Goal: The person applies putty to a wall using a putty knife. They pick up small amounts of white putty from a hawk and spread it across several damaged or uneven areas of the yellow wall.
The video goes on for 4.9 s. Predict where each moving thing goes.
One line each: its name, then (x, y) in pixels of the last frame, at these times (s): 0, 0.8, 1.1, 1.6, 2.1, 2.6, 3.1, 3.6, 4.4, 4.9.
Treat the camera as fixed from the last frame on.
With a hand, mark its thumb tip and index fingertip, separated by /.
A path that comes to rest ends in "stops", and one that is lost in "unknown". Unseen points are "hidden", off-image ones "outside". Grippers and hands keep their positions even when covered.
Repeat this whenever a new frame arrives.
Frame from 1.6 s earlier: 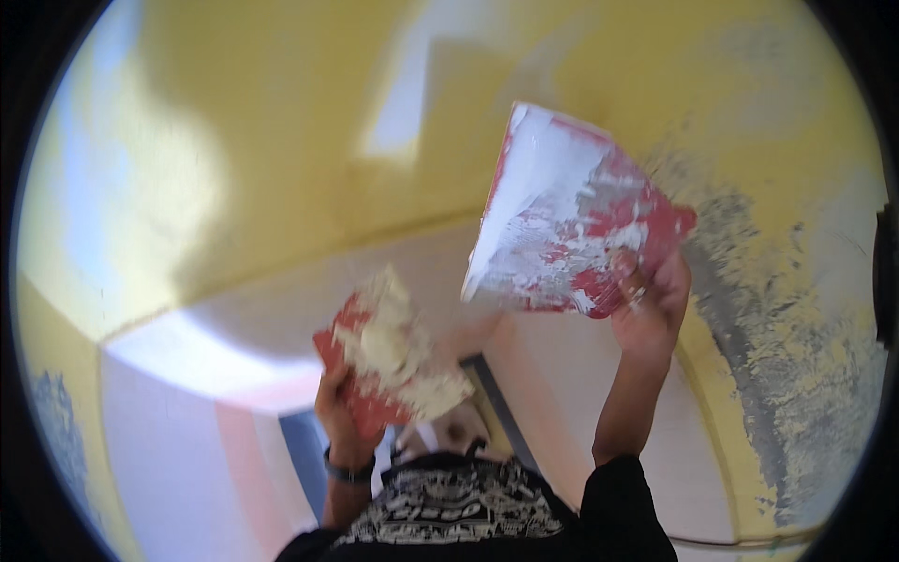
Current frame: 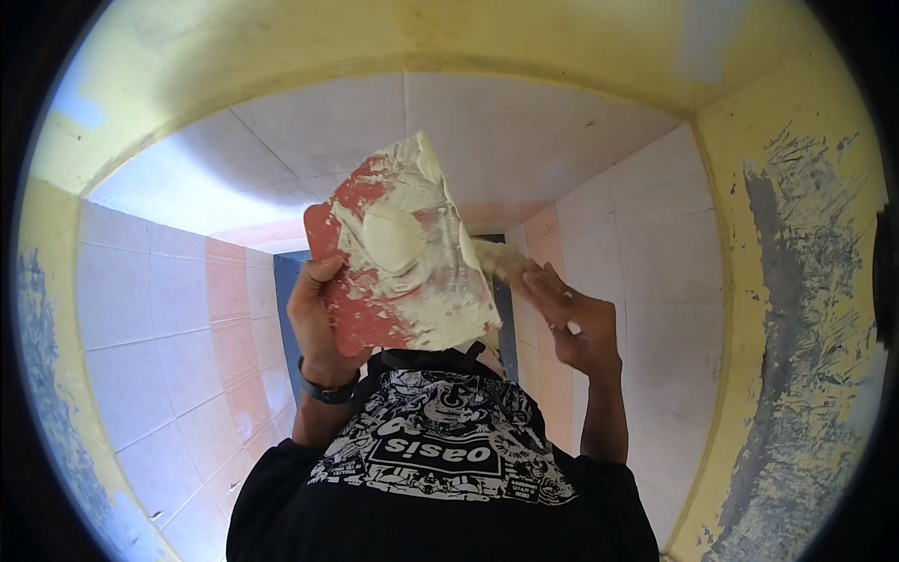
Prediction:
red plastic putty scraper: (511, 267) (562, 220) (555, 239) (532, 266) hidden hidden hidden hidden hidden hidden
red plastic scraper with putty blob: (396, 253) (403, 303) (404, 294) (419, 242) (393, 233) (376, 234) (387, 240) (415, 256) (431, 254) (433, 251)
left hand: (333, 260)/(361, 229) (341, 271)/(377, 258) (355, 256)/(385, 247) (366, 226)/(391, 215) (343, 231)/(368, 206) (332, 232)/(358, 206) (337, 242)/(365, 213) (372, 245)/(397, 220) (382, 247)/(410, 229) (371, 249)/(403, 228)
right hand: (543, 308)/(535, 283) (590, 186)/(578, 123) (574, 200)/(548, 151) (550, 242)/(524, 209) unknown

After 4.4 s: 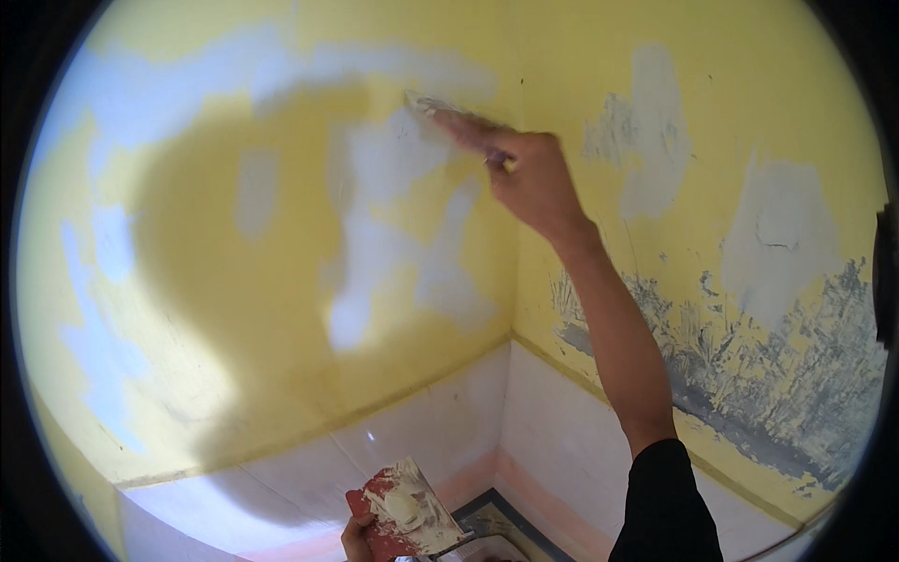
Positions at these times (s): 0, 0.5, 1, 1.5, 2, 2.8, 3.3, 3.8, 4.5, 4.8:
red plastic putty scraper: (458, 122) (525, 153) (481, 465) (451, 502) (492, 471) (490, 484) (539, 98) (456, 87) (483, 108) (446, 83)
red plastic scraper with putty blob: (403, 511) (401, 509) (402, 505) (391, 505) (399, 513) (404, 512) (389, 502) stops
left hand: (372, 516)/(385, 503) (365, 517)/(379, 503) (363, 518)/(377, 501) (365, 516)/(378, 502) (357, 517)/(370, 507) (370, 511)/(385, 501) (382, 512)/(376, 494) (372, 519)/(369, 503) stops
right hand: (491, 159)/(457, 132) (538, 184)/(533, 151) (500, 437)/(496, 409) (483, 528)/(461, 510) (507, 448)/(499, 421) (485, 464)/(463, 452) (564, 118)/(574, 79) (464, 126)/(451, 85) (484, 128)/(469, 91) (451, 115)/(435, 87)

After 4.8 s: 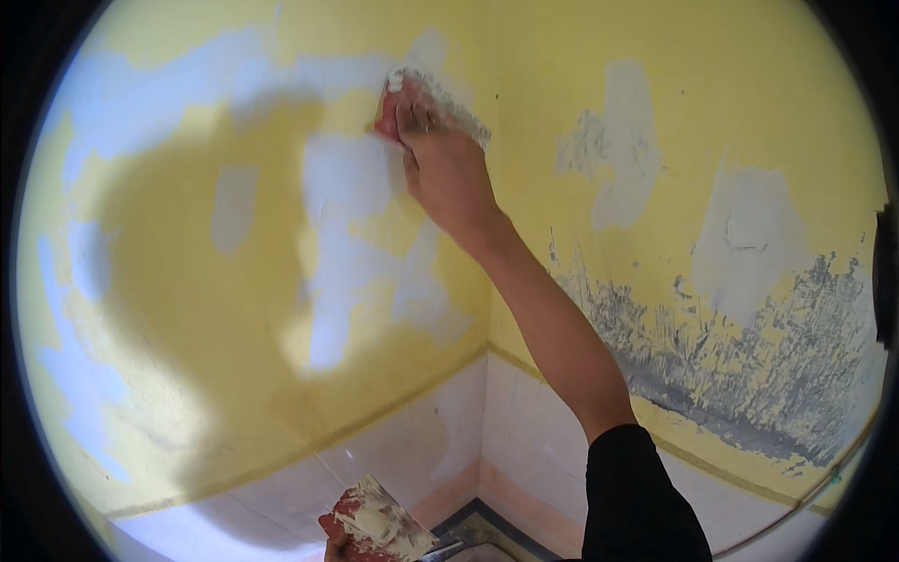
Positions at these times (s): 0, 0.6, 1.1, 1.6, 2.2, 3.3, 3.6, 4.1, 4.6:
red plastic putty scraper: (419, 107) (505, 251) (457, 492) (454, 510) (457, 517) (520, 252) (467, 169) (442, 235) (448, 170)
left hand: (369, 544)/(357, 527) (342, 545)/(344, 528) (344, 545)/(355, 529) (351, 541)/(364, 525) (350, 539)/(364, 525) (339, 530)/(348, 509) (339, 531)/(343, 509) (340, 534)/(339, 515) (342, 539)/(344, 524)
right hand: (423, 139)/(408, 111) (520, 264)/(515, 253) (467, 465)/(455, 436) (457, 482)/(443, 459) (456, 492)/(440, 475) (544, 271)/(551, 238) (467, 218)/(477, 169) (446, 266)/(451, 221) (456, 207)/(450, 176)

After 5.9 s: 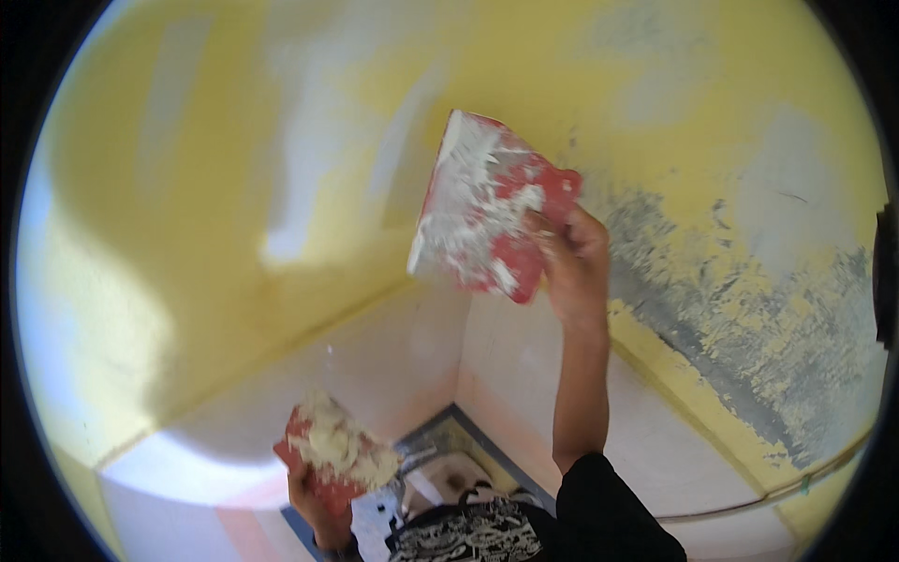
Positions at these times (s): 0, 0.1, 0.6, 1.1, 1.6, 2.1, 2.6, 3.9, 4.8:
red plastic putty scraper: (489, 207) (471, 273) (420, 444) (459, 408) (435, 417) (455, 386) (504, 104) (434, 139) (446, 439)
red plastic scraper with putty blob: (332, 450) (339, 451) (346, 449) (342, 449) (357, 463) (350, 450) (338, 456) (346, 450) (362, 474)
left hand: (301, 466)/(310, 438) (302, 466)/(310, 439) (311, 470)/(322, 449) (304, 469)/(312, 450) (313, 457)/(330, 447) (314, 454)/(327, 436) (303, 462)/(318, 441) (309, 460)/(322, 438) (324, 488)/(339, 472)
right hand: (529, 224)/(525, 202) (525, 272)/(518, 248) (445, 468)/(434, 449) (481, 417)/(465, 404) (432, 389)/(397, 360) (463, 375)/(431, 344) (511, 132)/(520, 95) (432, 181)/(427, 152) (452, 409)/(439, 373)

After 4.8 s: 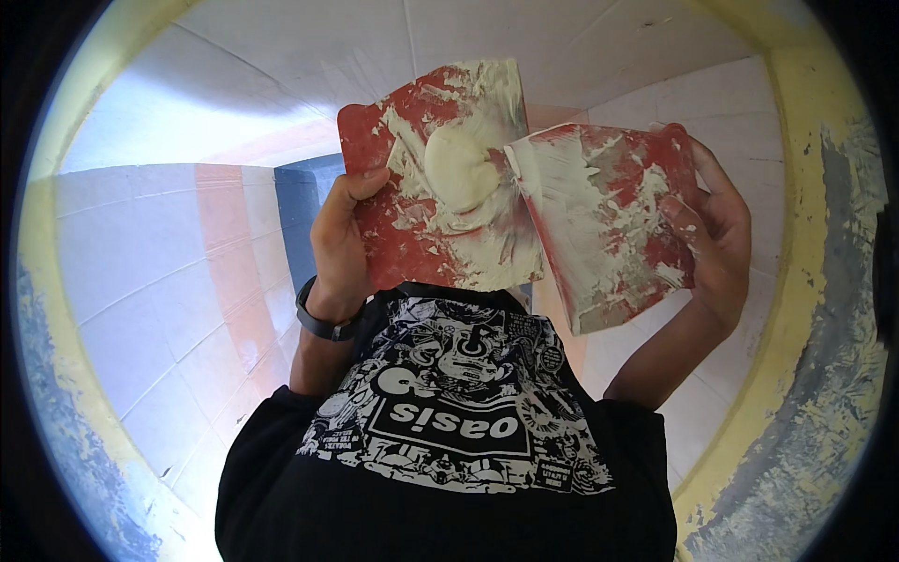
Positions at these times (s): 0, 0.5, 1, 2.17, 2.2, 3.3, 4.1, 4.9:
red plastic scraper with putty blob: (444, 178) (456, 167) (476, 152) (477, 118) (469, 116) (466, 80) (430, 112) (430, 101)
left hand: (364, 174)/(405, 156) (392, 165)/(427, 152) (424, 152)/(462, 135) (409, 123)/(435, 85) (409, 128)/(429, 87) (395, 97)/(421, 69) (377, 110)/(408, 78) (377, 124)/(401, 91)
right hand: (668, 198)/(672, 134) (653, 193)/(653, 136) (638, 193)/(628, 139) unknown

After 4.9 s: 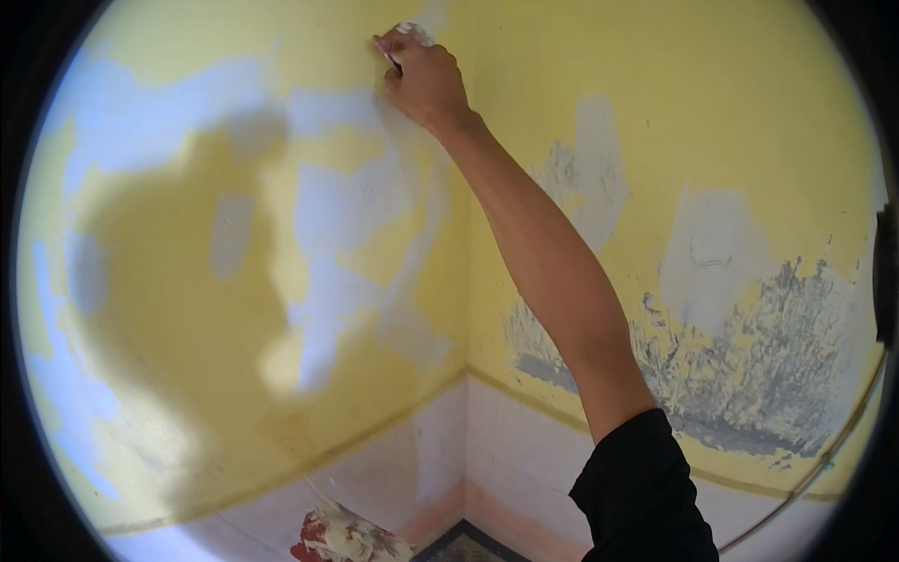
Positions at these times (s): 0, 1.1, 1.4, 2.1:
red plastic putty scraper: (405, 42) (420, 524) (424, 524) (497, 499)
red plastic scraper with putty blob: (346, 538) outside outside outside
left hand: (332, 554)/(333, 539) outside outside/(352, 559) outside
right hand: (410, 56)/(404, 45) (425, 497)/(415, 488) (426, 498)/(413, 484) (503, 479)/(490, 476)

